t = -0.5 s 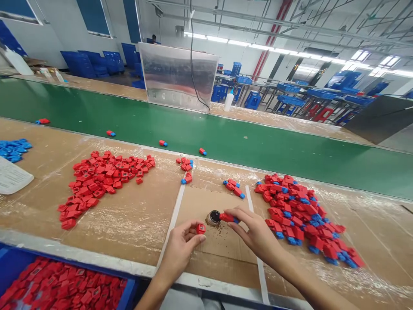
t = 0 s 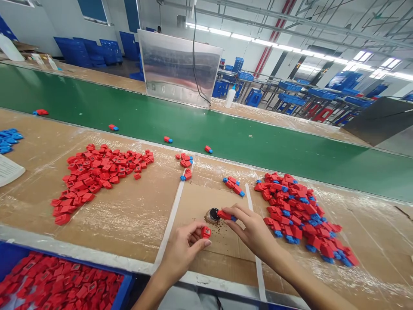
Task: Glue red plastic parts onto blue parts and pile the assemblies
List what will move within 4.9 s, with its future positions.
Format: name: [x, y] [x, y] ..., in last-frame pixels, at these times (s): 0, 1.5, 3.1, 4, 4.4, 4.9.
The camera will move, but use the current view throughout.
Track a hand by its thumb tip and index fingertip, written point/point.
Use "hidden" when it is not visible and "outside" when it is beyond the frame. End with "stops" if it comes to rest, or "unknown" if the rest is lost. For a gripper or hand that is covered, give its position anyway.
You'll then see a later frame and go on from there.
red plastic cap: [206, 232] [205, 242] hidden hidden hidden hidden
red and blue plastic part: [226, 215] [214, 243] hidden hidden hidden hidden
red plastic cap: hidden hidden [140, 184] [196, 228] [206, 238] [204, 237]
red and blue plastic part: [208, 149] [208, 149] [243, 156] [228, 215] [224, 214] [214, 230]
left hand: [210, 239]/[210, 232] [208, 251]/[213, 249] [147, 185]/[142, 186] [201, 237]/[200, 229] [215, 252]/[207, 244] [211, 249]/[206, 239]
right hand: [227, 219]/[222, 214] [216, 248]/[208, 248] [239, 156]/[242, 157] [227, 217]/[221, 211] [226, 216]/[218, 212] [219, 233]/[210, 223]

